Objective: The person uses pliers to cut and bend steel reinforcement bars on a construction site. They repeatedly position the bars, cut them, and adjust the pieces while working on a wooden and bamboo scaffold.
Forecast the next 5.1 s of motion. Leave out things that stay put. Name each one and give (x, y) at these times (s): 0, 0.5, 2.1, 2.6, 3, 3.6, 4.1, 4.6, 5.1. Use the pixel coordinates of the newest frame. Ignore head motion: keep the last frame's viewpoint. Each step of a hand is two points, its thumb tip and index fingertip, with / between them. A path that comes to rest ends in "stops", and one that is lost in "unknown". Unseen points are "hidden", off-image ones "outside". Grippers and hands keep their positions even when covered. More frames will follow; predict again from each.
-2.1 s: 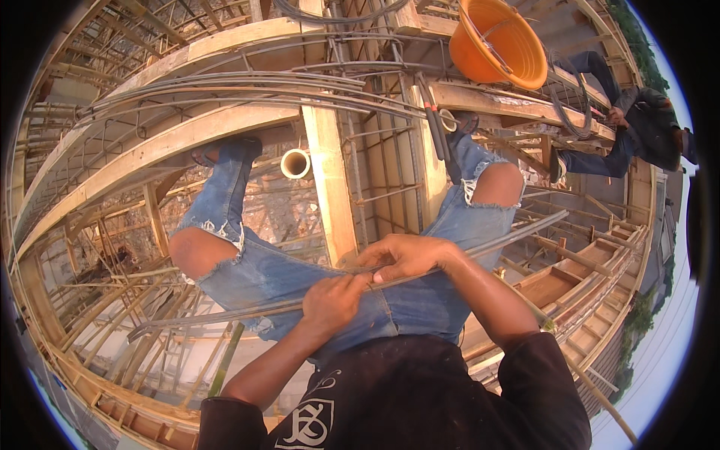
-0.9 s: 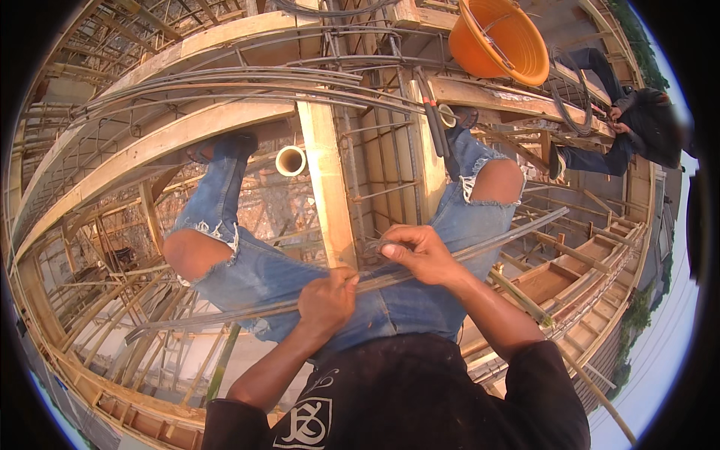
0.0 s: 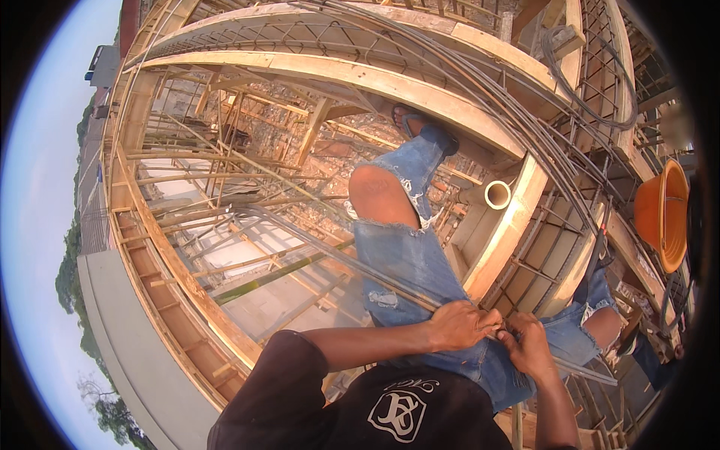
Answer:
bundle of steel rebar rods: (450, 314) (461, 321) (478, 316) (487, 315) (484, 313) (488, 314) (487, 317) (487, 319) (482, 314)
bunch of thin tie wire: (501, 326) (492, 325) (528, 340) (493, 420) (488, 420) (521, 368) (528, 372) stops
left hand: (489, 328)/(491, 318) (487, 325)/(485, 316) (479, 329)/(480, 302) (522, 344)/(510, 327) (521, 343)/(511, 326) (530, 336)/(521, 325) (537, 344)/(546, 329) (532, 355)/(546, 339) (522, 349)/(542, 332)
right hand: (499, 337)/(503, 328) (494, 340)/(500, 329) (529, 340)/(529, 333) (502, 392)/(490, 394) (492, 392)/(480, 395) (534, 345)/(525, 341) (534, 351)/(526, 346) stops

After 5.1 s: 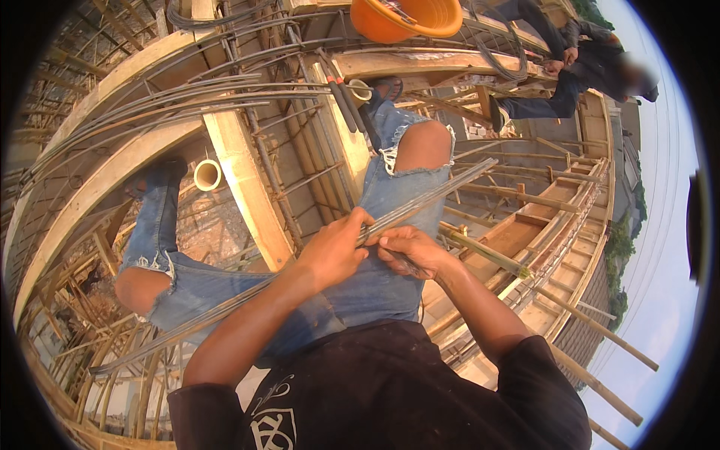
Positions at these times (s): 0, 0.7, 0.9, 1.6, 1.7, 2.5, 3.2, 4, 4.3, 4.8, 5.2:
bunch of thin tie wire: (398, 260) (392, 257) (386, 262) (380, 261) (379, 262) (395, 261) (408, 266) (402, 249) (381, 207) (393, 227) (369, 202)
left hand: (365, 252)/(366, 221) (354, 244)/(365, 198) (348, 250)/(370, 203) (356, 226)/(347, 233) (359, 225)/(353, 232) (378, 219)/(372, 218) (381, 221)/(374, 216) (388, 245)/(379, 213) (390, 239)/(378, 216) (384, 239)/(378, 215) (380, 244)/(376, 220)
right hand: (381, 240)/(368, 244) (375, 232)/(368, 245) (363, 229)/(370, 248) (358, 232)/(365, 248) (359, 232)/(364, 248) (379, 227)/(374, 242) (387, 243)/(389, 250) (413, 259)/(412, 247) (389, 212)/(393, 206) (398, 236)/(405, 231) (373, 208)/(379, 204)

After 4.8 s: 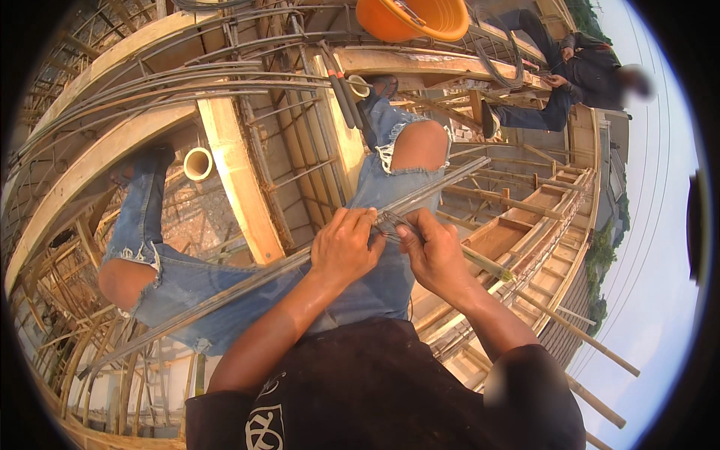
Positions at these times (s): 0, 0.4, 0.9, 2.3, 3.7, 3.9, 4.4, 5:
pliers with black and orange handles: (340, 87) (340, 87) (340, 87) (340, 87) (340, 87) (345, 80) (435, 145) (446, 235)
bunch of thin tie wire: (390, 225) (374, 199) (395, 205) (390, 233) (364, 232) stops
left hand: (378, 237)/(373, 212) (373, 241)/(371, 217) (376, 223)/(368, 225) (377, 209)/(370, 205) (308, 260)/(293, 262) (311, 263)/(295, 261) (312, 267)/(302, 250) (317, 267)/(307, 252)
right hand: (395, 234)/(401, 230) (371, 205)/(377, 201) (380, 185)/(377, 197) (371, 247)/(371, 231) (371, 108)/(391, 108) (342, 106)/(364, 88) (484, 172)/(475, 158) (496, 265)/(490, 238)

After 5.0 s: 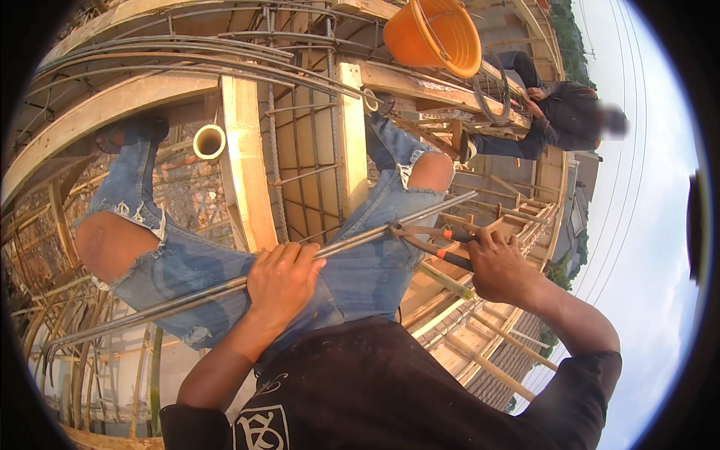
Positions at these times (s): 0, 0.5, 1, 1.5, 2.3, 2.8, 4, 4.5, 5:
pliers with black and orange handles: (443, 243) (442, 232) (436, 222) (454, 238) (447, 236) (443, 249) (445, 238) stops
left hand: (323, 264)/(314, 248) (293, 270)/(267, 271) (300, 271)/(269, 276) (318, 261)/(291, 259) (305, 262)/(272, 268) (306, 263)/(275, 266) (307, 264)/(273, 268) (305, 270)/(272, 276) (307, 270)/(274, 275)
right hand: (481, 272)/(475, 249) (476, 242)/(470, 232) (464, 223)/(458, 214) (476, 254)/(470, 235) (485, 265)/(474, 220) (482, 282)/(459, 250) (489, 262)/(478, 220) (478, 237)/(467, 220) (471, 244)/(459, 227)

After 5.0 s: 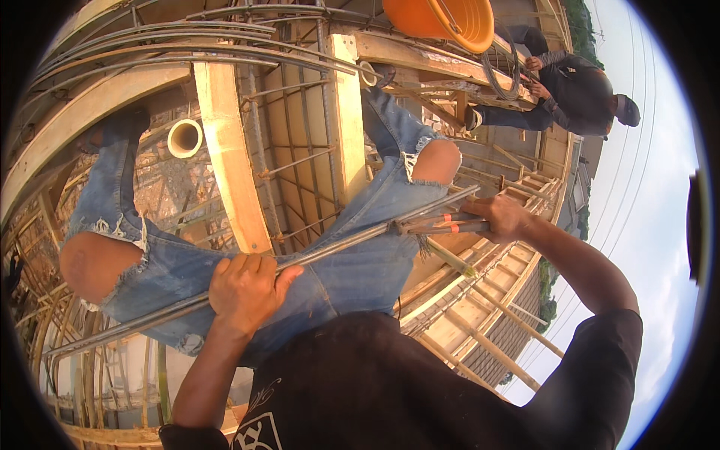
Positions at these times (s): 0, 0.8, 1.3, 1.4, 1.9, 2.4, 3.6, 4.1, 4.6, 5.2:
pliers with black and orange handles: (449, 224) (448, 233) (446, 253) (444, 268) (450, 241) (446, 261) (432, 282) (437, 277) (444, 254) (434, 275)
left hand: (299, 271)/(264, 278) (294, 268)/(261, 271) (297, 273)/(262, 278) (296, 276)/(262, 280) (296, 271)/(262, 276) (296, 273)/(263, 279) (455, 280)/(451, 284) (456, 283)/(462, 273) (457, 267)/(469, 241) (371, 240)/(368, 206)
right hand: (475, 234)/(463, 215) (498, 255)/(490, 215) (480, 295)/(466, 282) (471, 309)/(455, 302) (504, 266)/(487, 225) (475, 294)/(472, 289) (463, 314)/(458, 302) (471, 320)/(463, 306) (491, 292)/(495, 262) (466, 325)/(459, 297)

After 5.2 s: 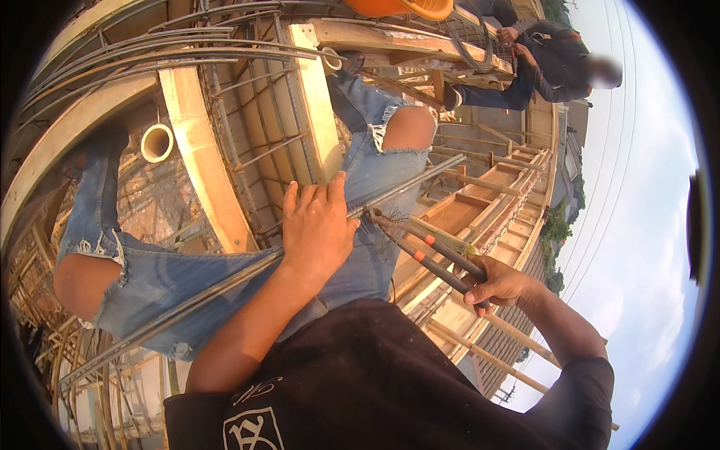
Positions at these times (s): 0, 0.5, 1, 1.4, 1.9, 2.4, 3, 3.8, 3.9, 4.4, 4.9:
bundle of steel rebar rods: (279, 255) (276, 250) (264, 254) stops
pliers with black and orange handles: (425, 250) (432, 233) (434, 235) (435, 208) (431, 216) (399, 207) (314, 111) outside stops
bunch of thin tie wire: (388, 220) (388, 220) (388, 220) (388, 220) (388, 220) (355, 170) (99, 210) (164, 202) (191, 196) (219, 215) (197, 244)
left hand: (354, 222)/(345, 186) (340, 212)/(333, 188) (462, 241)/(465, 214) (455, 240)/(453, 215) (346, 202)/(345, 177) (337, 187)/(333, 181) (117, 198)/(131, 192) (184, 222)/(205, 227) (203, 217)/(218, 223) (194, 228)/(199, 222) (162, 242)/(149, 220)
right hand: (468, 299)/(457, 272) (480, 267)/(480, 233) (478, 235)/(483, 223) (481, 210)/(463, 173) (489, 240)/(480, 232) (458, 237)/(442, 228) (353, 142)/(356, 150) (220, 119)/(214, 93) (207, 197)/(185, 136) (349, 141)/(282, 168) (243, 222)/(225, 232)

